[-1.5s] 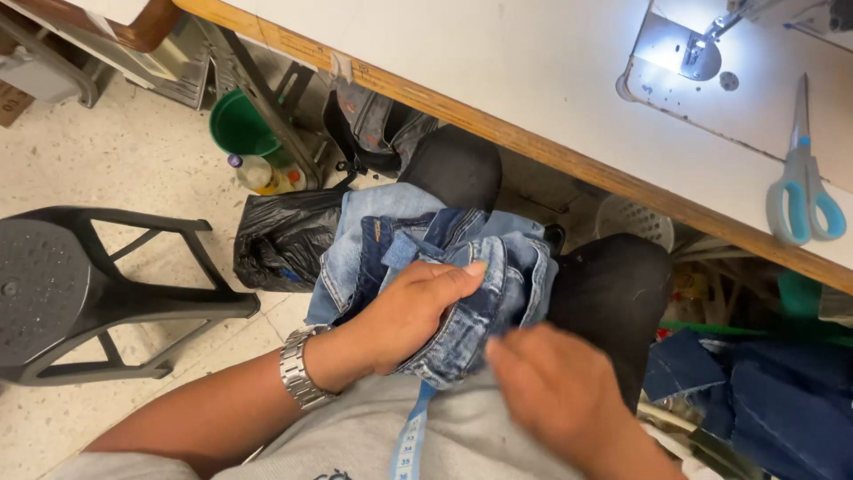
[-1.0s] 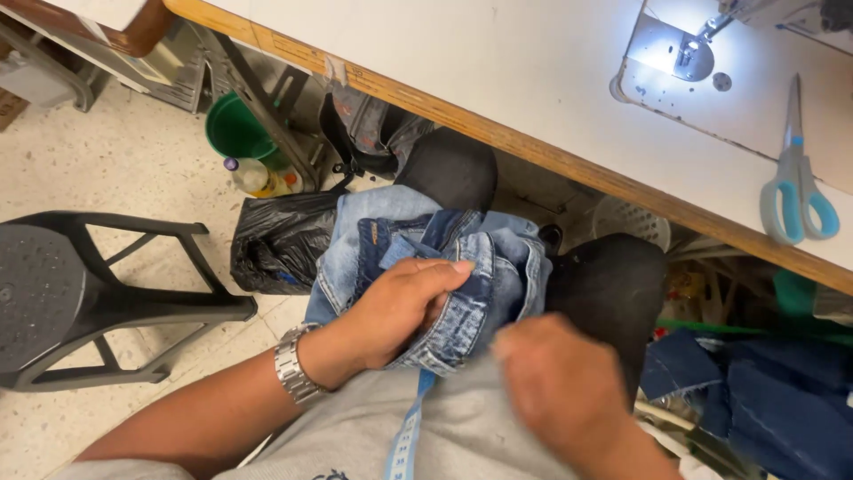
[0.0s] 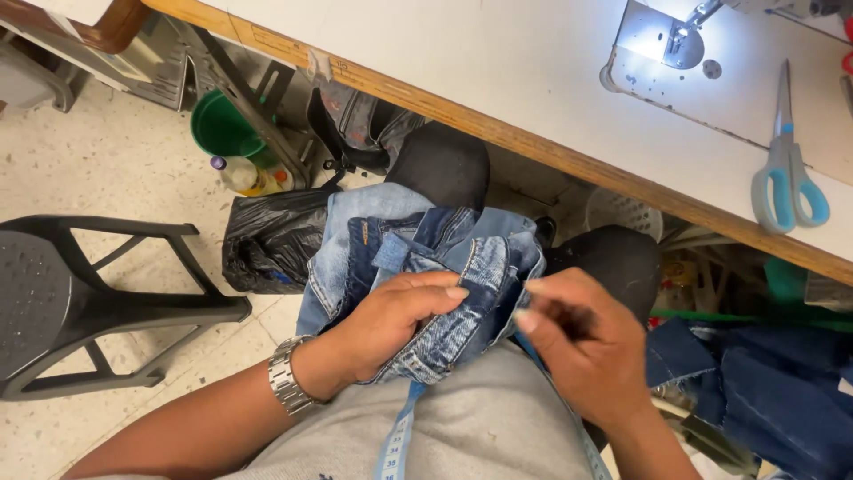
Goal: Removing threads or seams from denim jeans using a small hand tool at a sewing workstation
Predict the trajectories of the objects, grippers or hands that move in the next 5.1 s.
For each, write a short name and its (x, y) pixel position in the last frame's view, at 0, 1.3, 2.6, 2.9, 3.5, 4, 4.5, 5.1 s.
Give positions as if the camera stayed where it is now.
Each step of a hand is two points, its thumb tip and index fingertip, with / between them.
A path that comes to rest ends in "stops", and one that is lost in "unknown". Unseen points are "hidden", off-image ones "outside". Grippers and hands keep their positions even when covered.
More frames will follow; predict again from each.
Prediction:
faded blue denim jeans: (424, 267) (424, 241) (438, 246) (439, 244) (440, 245) (439, 252) stops
small metal blade: (524, 300) (490, 266) (539, 301) (530, 281) (505, 286) (501, 295) (499, 305) (514, 324)
left hand: (458, 299)/(465, 282) (468, 269)/(464, 266) (488, 284)/(476, 281) (485, 276)/(487, 272) (485, 282)/(488, 276) (489, 289)/(493, 291) (492, 297)/(494, 297) (514, 314)/(492, 320)
right hand: (529, 306)/(533, 292) (456, 274)/(474, 244) (523, 308)/(494, 294) (525, 298)/(497, 266) (509, 313)/(516, 293) (504, 321)/(508, 302) (505, 330)/(510, 310) (523, 327)/(518, 317)

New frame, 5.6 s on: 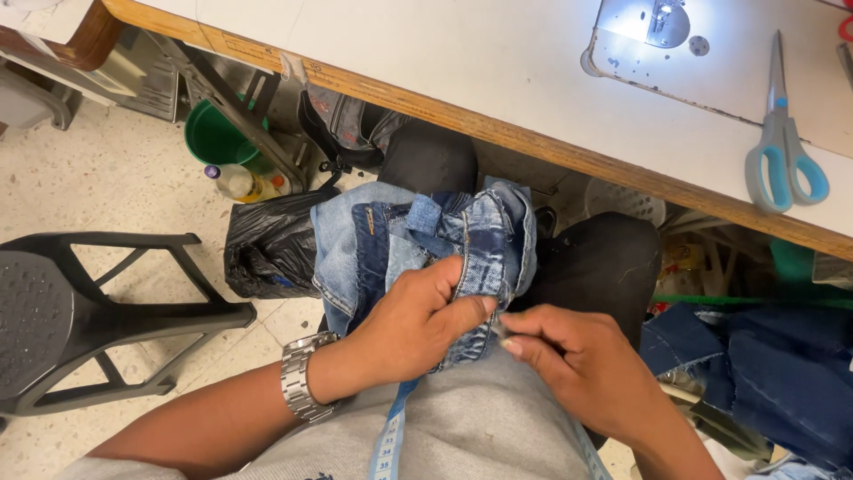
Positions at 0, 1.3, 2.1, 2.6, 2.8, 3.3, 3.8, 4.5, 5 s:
faded blue denim jeans: (426, 251) (420, 256) (421, 249) (417, 254) (420, 254) (418, 249) (419, 250) (414, 242) (408, 240)
small metal blade: (500, 327) (471, 334) (503, 307) hidden hidden hidden (522, 251) (541, 257) (501, 250)
left hand: (487, 303)/(468, 313) (465, 312)/(417, 324) (433, 243)/(398, 270) (435, 355)/(445, 319) (434, 361)/(460, 304) (419, 361)/(445, 320) (429, 312)/(437, 301) (433, 324)/(407, 265) (401, 276)/(413, 268)
right hand: (510, 343)/(500, 322) (474, 353)/(468, 345) (517, 341)/(510, 318) (513, 281)/(510, 271) (520, 267)/(514, 265) (495, 303)/(479, 296) (535, 261)/(542, 251) (507, 252)/(505, 257) (435, 204)/(421, 178)

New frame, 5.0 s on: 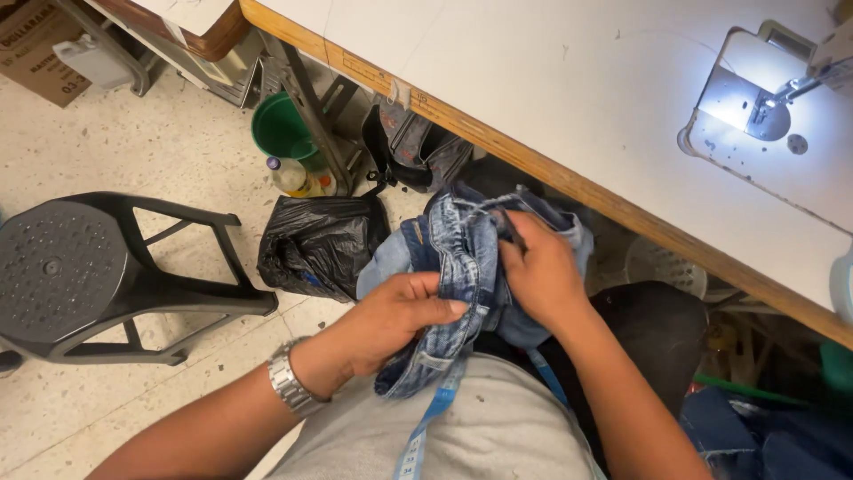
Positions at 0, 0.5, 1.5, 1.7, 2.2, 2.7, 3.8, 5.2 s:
faded blue denim jeans: (473, 273) (488, 269) (489, 269) (494, 265) (497, 271) (499, 271) (487, 275) (489, 274)
small metal blade: (571, 304) (534, 289) (512, 301) (521, 303) (524, 321) (521, 334) (509, 330) (502, 361)
left hand: (464, 308)/(475, 302) (484, 295)/(488, 295) (493, 285)/(463, 307) (508, 284)/(441, 290) (519, 296)/(445, 296) (525, 311)/(457, 311) (488, 302)/(459, 316) (507, 324)/(452, 334)
right hand: (504, 242)/(495, 214) (545, 319)/(540, 286) (527, 329)/(521, 299) (535, 326)/(524, 301) (540, 341)/(526, 319) (528, 354)/(513, 333) (520, 366)/(511, 339) (515, 390)/(506, 367)

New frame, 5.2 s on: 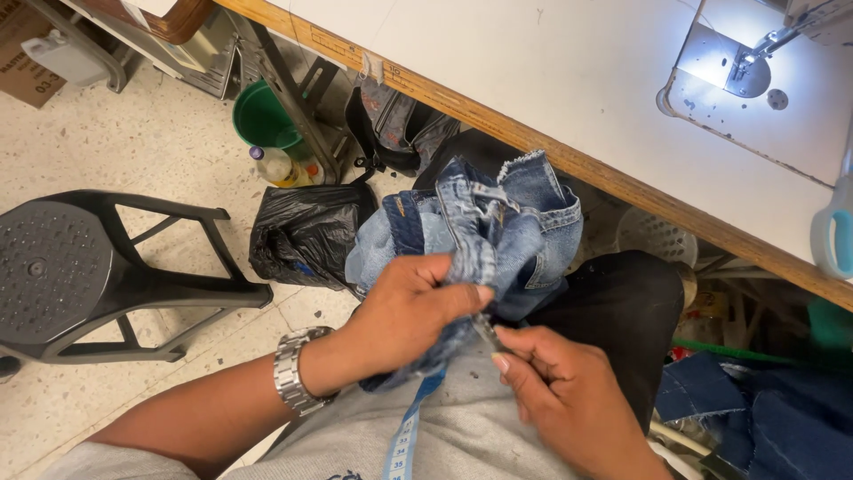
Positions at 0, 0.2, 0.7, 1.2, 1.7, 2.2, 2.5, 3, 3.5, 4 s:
small metal blade: (488, 333) (485, 331) (493, 327) (481, 328) (485, 330) (488, 332) (488, 340) (474, 360) (489, 363) hidden
left hand: (490, 296)/(435, 308) (487, 275)/(419, 286) (496, 284)/(428, 292) (498, 259)/(446, 279) (496, 255)/(440, 273) (482, 313)/(449, 324) (481, 300)/(442, 313) (487, 307)/(437, 319) (452, 381)/(451, 357) (453, 369)/(468, 331)
right hand: (502, 361)/(492, 339) (498, 365)/(489, 346) (504, 351)/(496, 328) (490, 351)/(482, 332) (479, 323)/(490, 330) (492, 352)/(481, 336) (499, 364)/(490, 352) (485, 374)/(482, 362) (500, 366)/(498, 348) (538, 304)/(549, 285)

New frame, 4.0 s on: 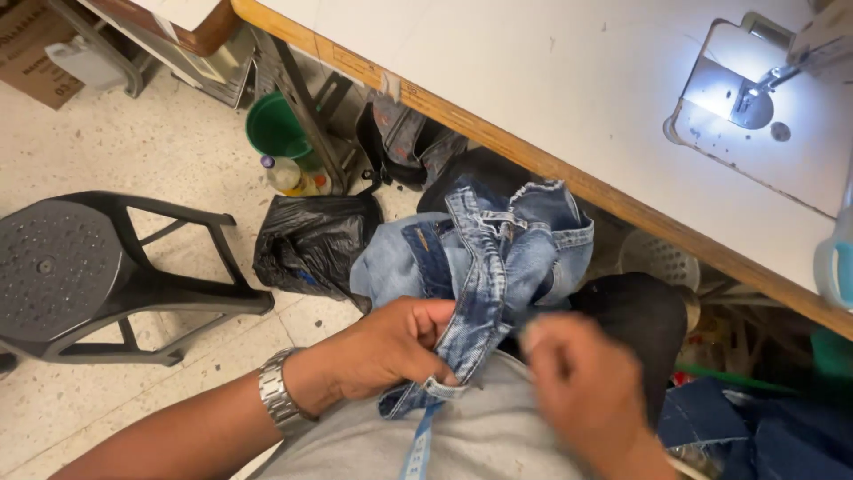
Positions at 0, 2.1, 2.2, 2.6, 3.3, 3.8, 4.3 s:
faded blue denim jeans: (473, 273) outside (688, 260) (506, 278) (503, 275) stops
small metal blade: hidden hidden hidden hidden hidden (559, 331) (556, 352)
left hand: (461, 383)/(477, 346) (716, 332)/(721, 228) (528, 326)/(569, 303) (430, 300)/(428, 291) (527, 311)/(496, 325) (541, 336)/(525, 351) (537, 326)/(519, 341)

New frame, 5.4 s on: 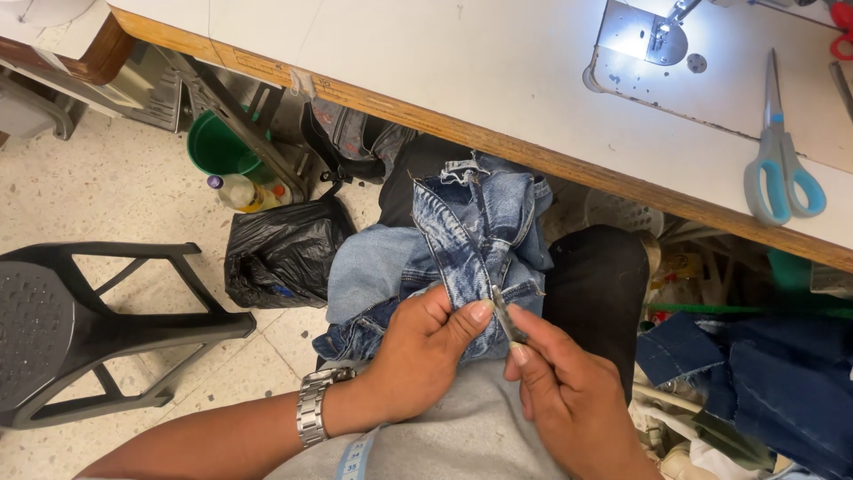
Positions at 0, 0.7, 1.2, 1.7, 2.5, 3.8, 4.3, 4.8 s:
faded blue denim jeans: (446, 260) (449, 265) (452, 269) (457, 277) (451, 269) (457, 277) (461, 267) (464, 264)
small metal blade: (504, 317) (507, 345) (513, 355) (506, 391) (482, 347) (491, 392) (494, 337) (493, 320)
left hand: (488, 306)/(473, 334) (488, 323)/(462, 351) (504, 338)/(441, 354) (495, 335)/(463, 362) (471, 338)/(430, 353) (480, 311)/(469, 319) (467, 255)/(438, 285) (465, 340)/(465, 236)
right hand: (519, 357)/(512, 311) (529, 373)/(519, 323) (526, 373)/(517, 355) (527, 419)/(512, 396) (496, 359)/(479, 343) (510, 415)/(501, 385) (516, 370)/(508, 351) (488, 316)/(512, 331)

